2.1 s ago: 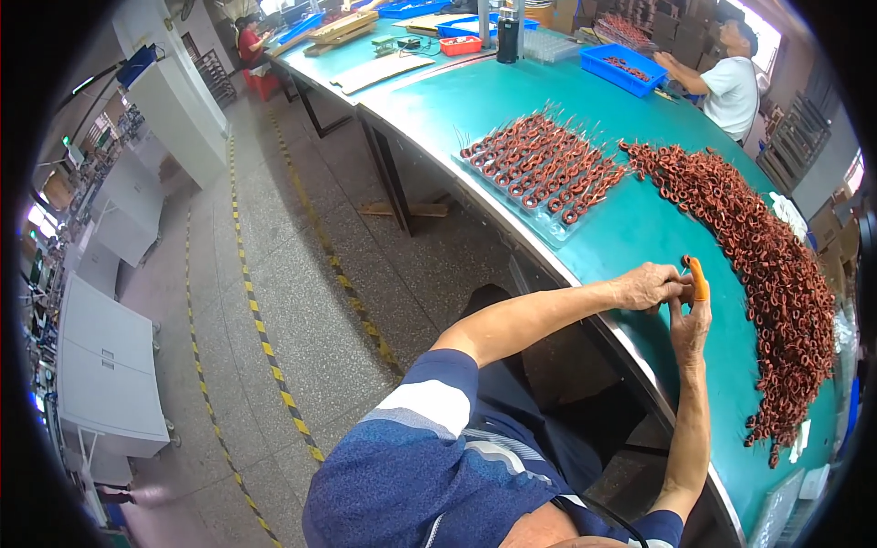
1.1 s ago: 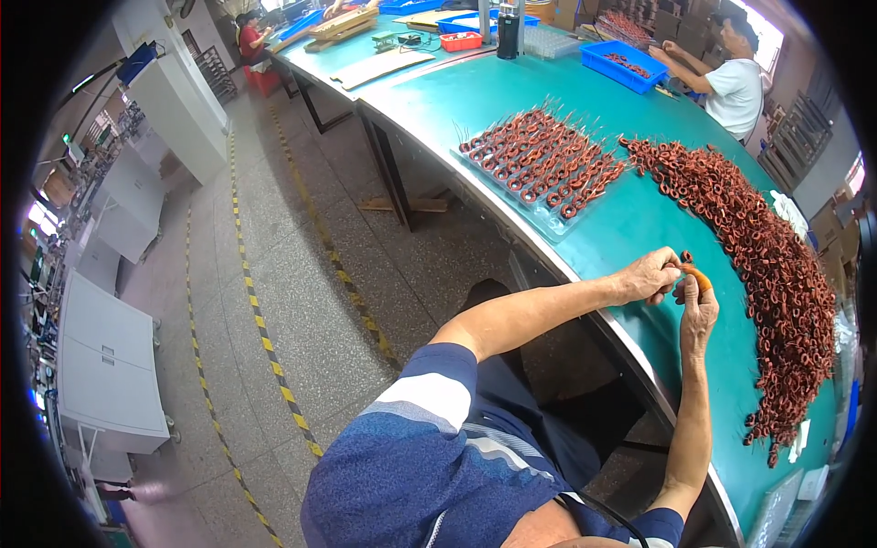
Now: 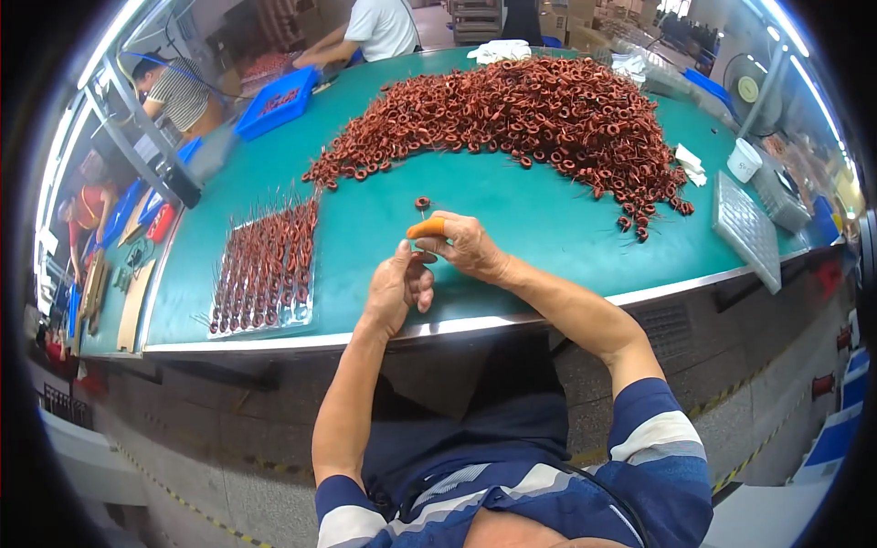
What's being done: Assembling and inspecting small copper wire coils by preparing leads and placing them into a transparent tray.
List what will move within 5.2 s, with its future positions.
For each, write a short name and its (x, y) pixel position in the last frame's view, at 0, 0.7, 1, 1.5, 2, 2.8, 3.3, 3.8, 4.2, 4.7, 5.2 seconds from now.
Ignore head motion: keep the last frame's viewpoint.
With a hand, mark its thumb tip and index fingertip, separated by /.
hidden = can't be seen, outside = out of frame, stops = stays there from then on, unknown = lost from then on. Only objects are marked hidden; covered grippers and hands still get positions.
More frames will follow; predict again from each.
small copper wire coil: (414, 251) (417, 238) (419, 225) (414, 221) (421, 215) (424, 218) (406, 221) (415, 224) (414, 225) (415, 231) (412, 235)
left hand: (405, 242)/(431, 263) (425, 245)/(425, 230) (429, 228)/(426, 209) (424, 221)/(426, 214) (424, 216)/(422, 217) (425, 217)/(427, 216) (414, 219)/(414, 212) (422, 222)/(423, 215) (420, 225)/(420, 218) (411, 221)/(423, 228) (415, 233)/(418, 235)
right hand: (420, 244)/(411, 233) (425, 222)/(424, 230) (434, 211)/(439, 208) (434, 206)/(434, 206) (436, 205)/(431, 207) (439, 203)/(437, 206) (446, 187)/(430, 198) (429, 210)/(417, 230) (431, 212)/(429, 214) (428, 205)/(425, 202) (425, 222)/(426, 232)

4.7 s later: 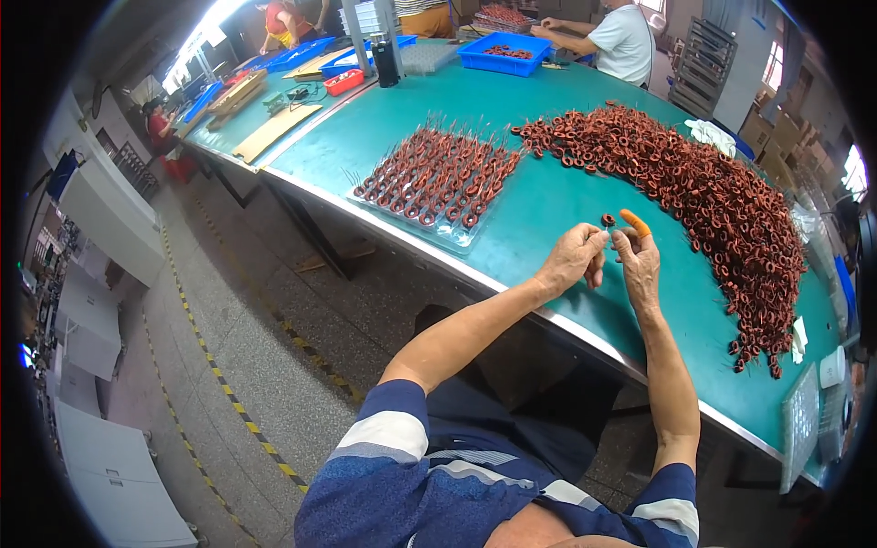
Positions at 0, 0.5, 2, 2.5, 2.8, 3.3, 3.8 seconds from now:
left hand: (604, 230)/(605, 242) (599, 242)/(597, 245) (601, 264)/(598, 247) (587, 279)/(606, 259) (579, 277)/(584, 268) (578, 266)/(583, 263) (592, 251)/(589, 244)
right hand: (621, 227)/(617, 224) (608, 239)/(602, 247) (617, 240)/(610, 247) (602, 250)/(604, 260) (593, 263)/(599, 272) (598, 255)/(594, 266) (603, 243)/(600, 249)

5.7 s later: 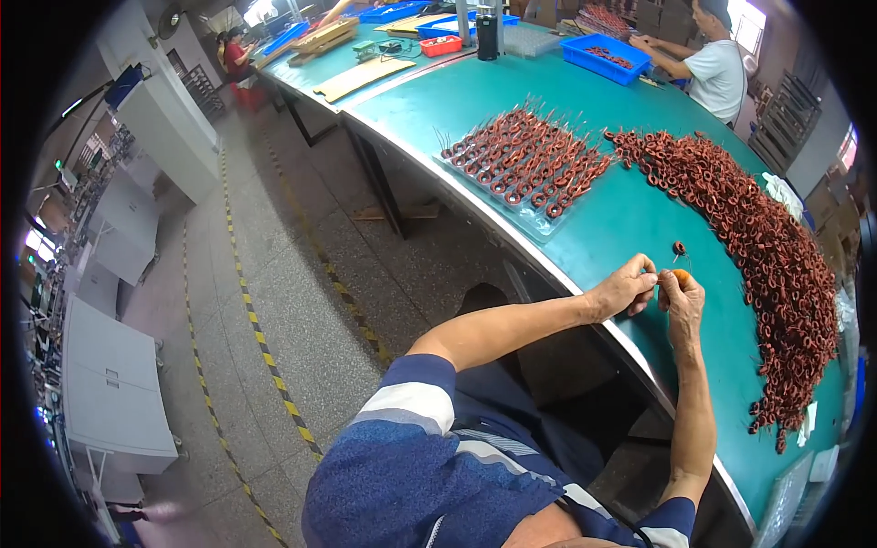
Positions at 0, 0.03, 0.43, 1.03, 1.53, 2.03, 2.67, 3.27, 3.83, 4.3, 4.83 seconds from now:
small copper wire coil: (648, 275) (648, 275) (649, 265) (643, 274) (644, 269) (647, 274) (543, 180) (551, 207) stops
left hand: (655, 272)/(653, 275) (656, 273)/(654, 276) (650, 270)/(647, 261) (654, 280)/(651, 271) (655, 275)/(651, 267) (656, 283)/(654, 268) (663, 294)/(663, 293) (658, 287)/(658, 292) stops
right hand: (665, 268)/(657, 280) (666, 269)/(659, 280) (685, 256)/(671, 255) (664, 272)/(662, 272) (676, 265)/(675, 254) (675, 270)/(675, 262) (555, 182)/(557, 178) (602, 181)/(604, 162) (669, 265)/(677, 246) (690, 249)/(702, 238) (691, 252)/(693, 241)

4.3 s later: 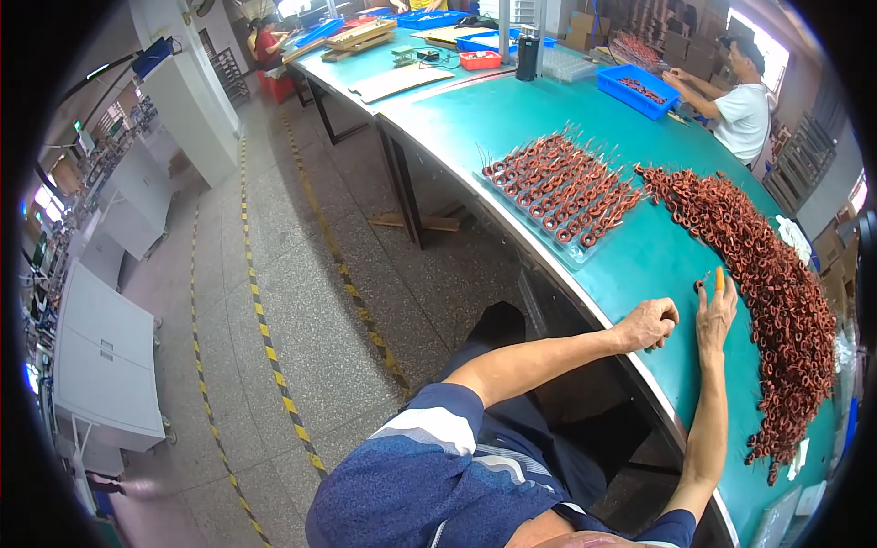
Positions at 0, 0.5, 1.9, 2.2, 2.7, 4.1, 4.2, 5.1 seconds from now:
small copper wire coil: (699, 284) (701, 284) (686, 306) (690, 307) (683, 292) (692, 281) (693, 284) (681, 302)
left hand: (670, 323)/(673, 325) (671, 324)/(673, 326) (682, 302)/(679, 304) (686, 306)/(686, 309) (683, 298)/(684, 291) (697, 289)/(697, 280) (698, 292)/(699, 284) (686, 284)/(681, 302)
right hand: (705, 289)/(717, 279) (705, 292)/(708, 282) (693, 301)/(695, 291) (698, 306)/(690, 306) (693, 302)/(695, 302) (707, 290)/(688, 290) (705, 290)/(686, 293) (700, 297)/(690, 303)

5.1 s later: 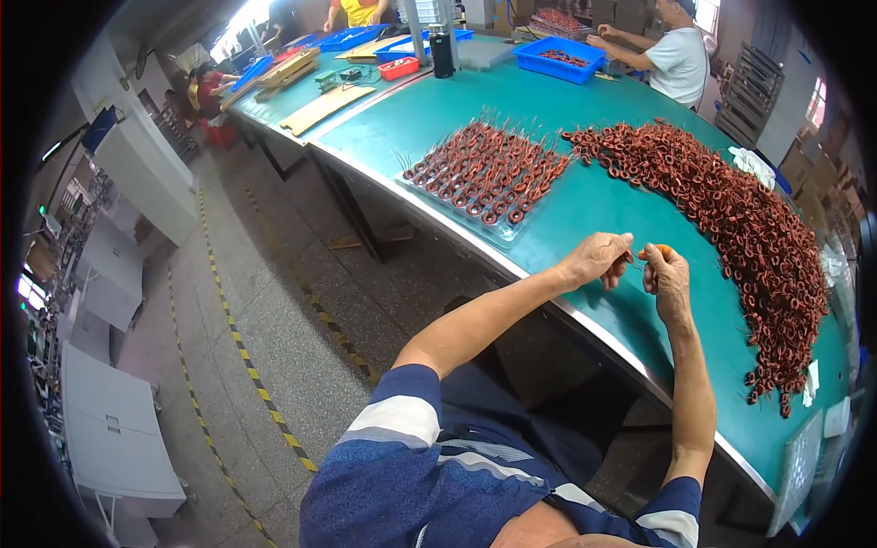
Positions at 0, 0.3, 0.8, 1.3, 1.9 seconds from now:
small copper wire coil: (626, 256) (631, 251) (638, 246) (635, 227) (642, 252)
left hand: (629, 236)/(630, 256) (636, 254)/(638, 255) (642, 244)/(644, 247) (640, 230)/(637, 222) (638, 263)/(636, 247)
right hand: (649, 245)/(641, 255) (653, 242)/(646, 251) (663, 243)/(658, 239) (663, 239)/(647, 248) (651, 247)/(640, 260)

